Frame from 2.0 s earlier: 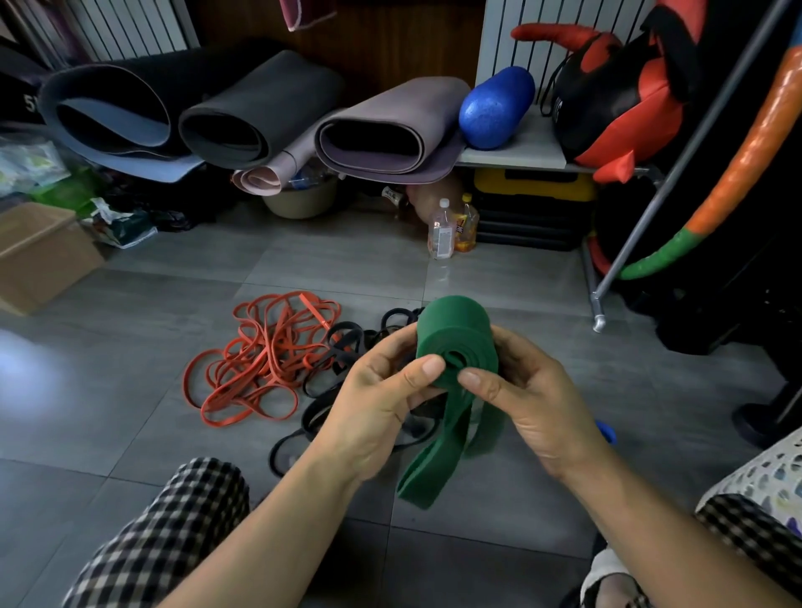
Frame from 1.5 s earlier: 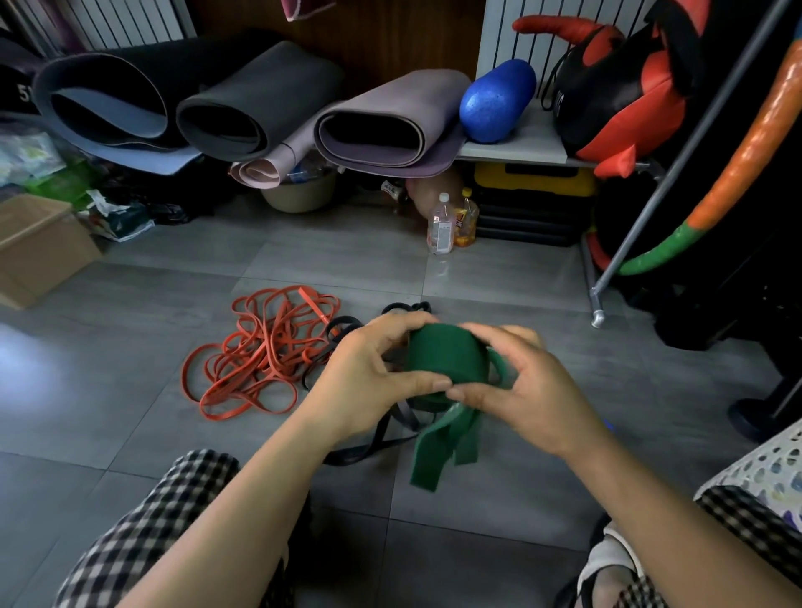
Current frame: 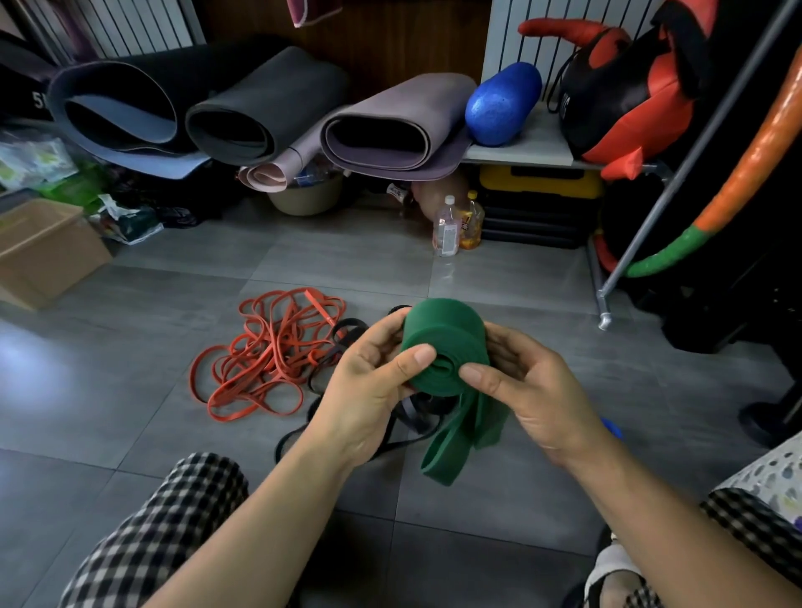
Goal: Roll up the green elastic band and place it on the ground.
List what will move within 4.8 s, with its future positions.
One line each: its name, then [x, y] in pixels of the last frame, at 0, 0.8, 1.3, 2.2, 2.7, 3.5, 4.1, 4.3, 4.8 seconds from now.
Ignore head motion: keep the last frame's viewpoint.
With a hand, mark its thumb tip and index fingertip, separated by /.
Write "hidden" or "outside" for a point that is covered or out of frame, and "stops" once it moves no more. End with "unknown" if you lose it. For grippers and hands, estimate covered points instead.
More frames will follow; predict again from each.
green elastic band: [445, 351] [448, 337] [444, 376] [429, 383] [434, 346] [431, 364] [425, 411] [432, 394] [433, 351]
left hand: [433, 352]/[434, 312] [452, 360]/[432, 304] [444, 389]/[446, 329] [435, 391]/[437, 334] [424, 344]/[425, 309] [421, 370]/[414, 323] [430, 418]/[441, 366] [432, 407]/[436, 352] [412, 343]/[414, 316]
right hand: [463, 378]/[460, 327] [463, 375]/[467, 311] [437, 401]/[440, 339] [432, 403]/[435, 350] [453, 373]/[453, 326] [451, 395]/[447, 338] [426, 434]/[426, 373] [448, 423]/[440, 359] [449, 369]/[446, 322]

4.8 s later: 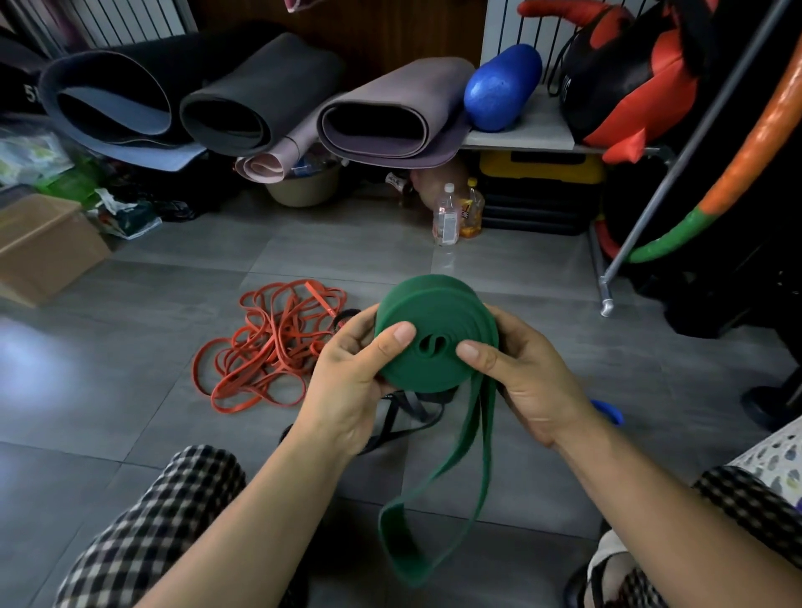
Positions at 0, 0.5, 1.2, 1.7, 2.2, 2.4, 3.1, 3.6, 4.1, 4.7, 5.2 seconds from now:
green elastic band: [435, 337] [431, 381] [436, 340] [443, 380] [440, 332] [440, 344] [441, 367] [429, 342] [430, 403] [440, 347] [454, 359]
left hand: [413, 329]/[415, 302] [436, 390]/[436, 338] [412, 331]/[421, 315] [441, 391]/[440, 338] [412, 326]/[414, 304] [417, 338]/[425, 323] [429, 357]/[426, 319] [400, 328]/[411, 323] [446, 362]/[444, 336] [411, 300]/[419, 310] [417, 309]/[417, 340]
right hand: [450, 354]/[448, 307] [439, 401]/[439, 339] [460, 344]/[446, 321] [448, 396]/[442, 338] [466, 351]/[453, 318] [465, 357]/[449, 330] [472, 381]/[459, 333] [467, 342]/[452, 339] [462, 384]/[446, 360] [491, 352]/[462, 321] [493, 360]/[453, 361]

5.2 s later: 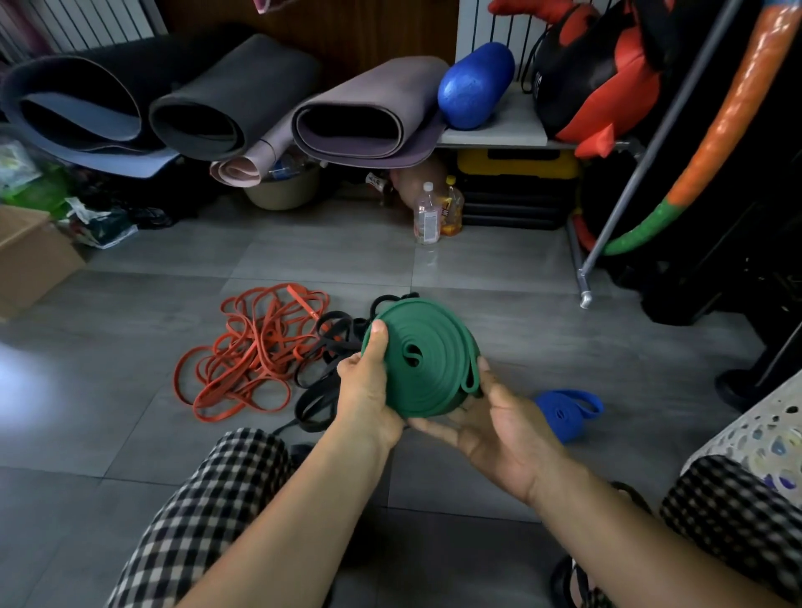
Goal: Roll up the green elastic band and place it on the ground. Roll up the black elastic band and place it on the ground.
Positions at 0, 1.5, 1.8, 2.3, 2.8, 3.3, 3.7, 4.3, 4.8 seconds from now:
green elastic band: [422, 357] [526, 403] [560, 378] [597, 367] [600, 402] [609, 401] stops
black elastic band: [331, 364] [331, 364] [331, 364] [331, 364] [331, 364] [331, 364] [331, 364] [423, 274] hidden
left hand: [388, 309]/[393, 339] [538, 396]/[534, 404] [554, 408]/[529, 396] [547, 453]/[554, 427] [545, 458]/[555, 432] [479, 421]/[480, 392] [399, 367]/[383, 346] [429, 352]/[435, 334] [423, 279]/[420, 238]
right hand: [465, 356]/[426, 359] [532, 388]/[527, 380] [554, 367]/[567, 360] [586, 385]/[590, 350] [583, 402]/[598, 382] [579, 376]/[593, 369] [435, 374]/[435, 376] [433, 357]/[437, 321] [426, 277]/[432, 267]

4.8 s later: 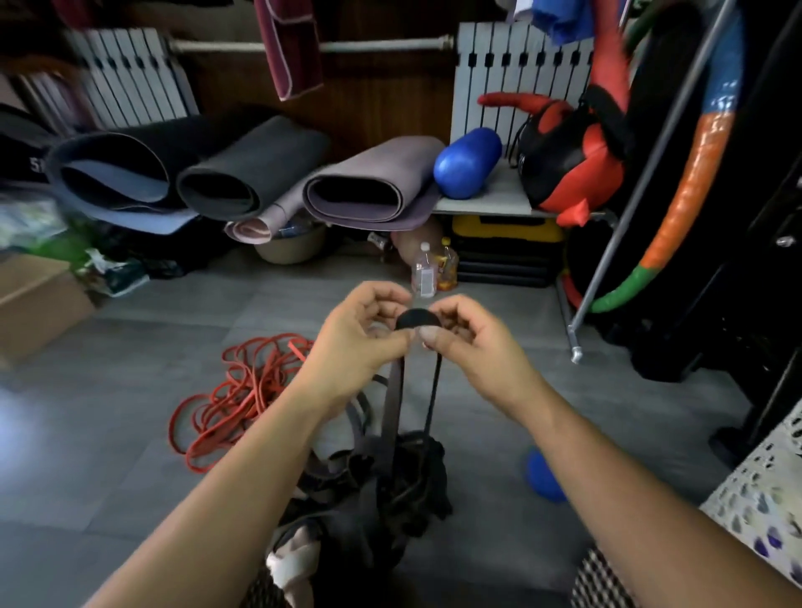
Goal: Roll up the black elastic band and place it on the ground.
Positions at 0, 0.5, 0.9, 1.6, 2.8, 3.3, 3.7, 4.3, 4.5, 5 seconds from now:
black elastic band: [417, 326] [443, 390] [447, 398] [460, 386] [460, 366] [461, 376] [462, 369] [472, 392] [462, 376] [468, 369]
left hand: [413, 334]/[410, 299] [432, 386]/[436, 364] [436, 358]/[436, 374] [437, 363]/[447, 356] [449, 362]/[453, 344] [441, 355]/[450, 356] [442, 353]/[444, 355] [456, 384]/[453, 366] [447, 365]/[446, 355] [442, 369]/[453, 339]
right hand: [416, 332]/[420, 324] [426, 398]/[421, 365] [433, 384]/[421, 357] [447, 372]/[445, 354] [451, 364]/[447, 343] [442, 371]/[444, 353] [446, 362]/[444, 344] [443, 389]/[447, 366] [440, 374]/[448, 351] [452, 371]/[450, 357]

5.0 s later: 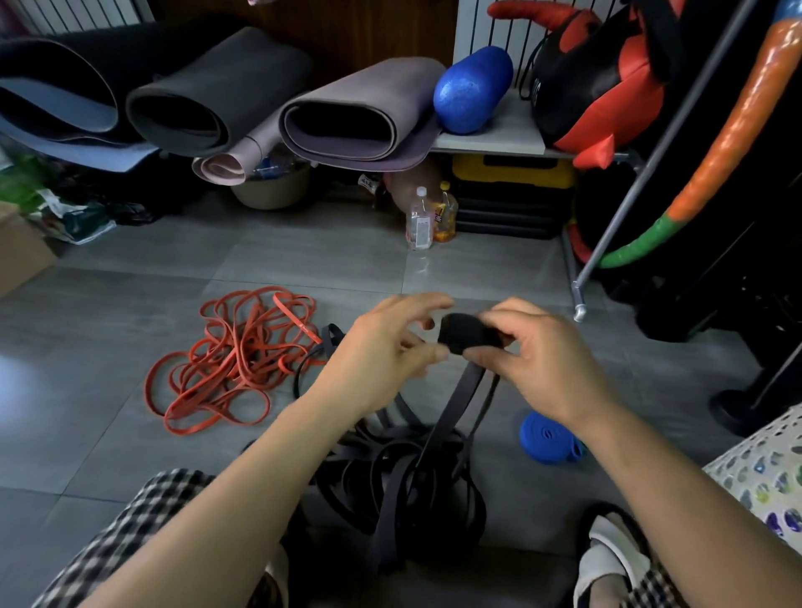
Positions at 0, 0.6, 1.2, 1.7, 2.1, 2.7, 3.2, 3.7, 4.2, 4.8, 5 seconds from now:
black elastic band: [469, 333] [466, 265] [448, 302] [439, 287] [438, 309] [452, 337] [449, 291] [445, 312] [473, 262] [446, 295] [452, 288]
left hand: [444, 346]/[459, 309] [465, 283]/[454, 264] [438, 321]/[438, 288] [440, 306]/[430, 278] [429, 316]/[427, 287] [452, 345]/[462, 310] [442, 302]/[436, 284] [432, 319]/[433, 294] [443, 286]/[442, 246] [433, 299]/[430, 284] [439, 299]/[435, 287]
right hand: [456, 349]/[454, 330] [462, 284]/[455, 253] [443, 322]/[438, 293] [435, 308]/[431, 297] [434, 332]/[436, 304] [447, 347]/[448, 332] [452, 311]/[441, 296] [438, 334]/[447, 306] [466, 275]/[468, 256] [444, 321]/[442, 298] [466, 297]/[457, 274]

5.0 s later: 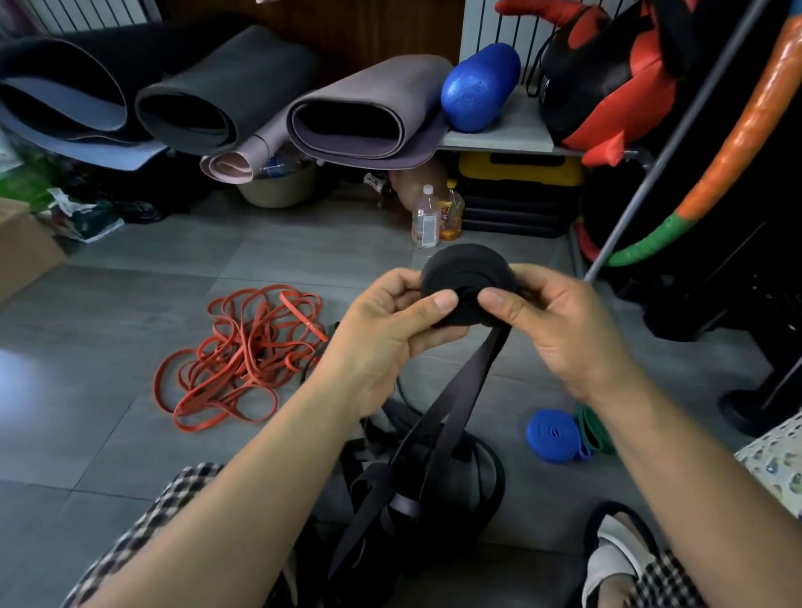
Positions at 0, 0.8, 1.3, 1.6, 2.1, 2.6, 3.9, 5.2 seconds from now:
black elastic band: [467, 286] [469, 243] [449, 295] [457, 277] [467, 294] [475, 318] [464, 322] [439, 310]
left hand: [454, 297]/[450, 285] [450, 257]/[451, 228] [434, 300]/[442, 265] [437, 282]/[439, 251] [452, 302]/[458, 267] [462, 324]/[478, 275] [449, 322]/[456, 295] [427, 304]/[433, 274]
right hand: [482, 295]/[472, 272] [486, 270]/[476, 243] [468, 312]/[460, 276] [474, 289]/[468, 265] [485, 324]/[476, 289] [479, 332]/[473, 297] [492, 341]/[487, 302] [470, 313]/[460, 285]

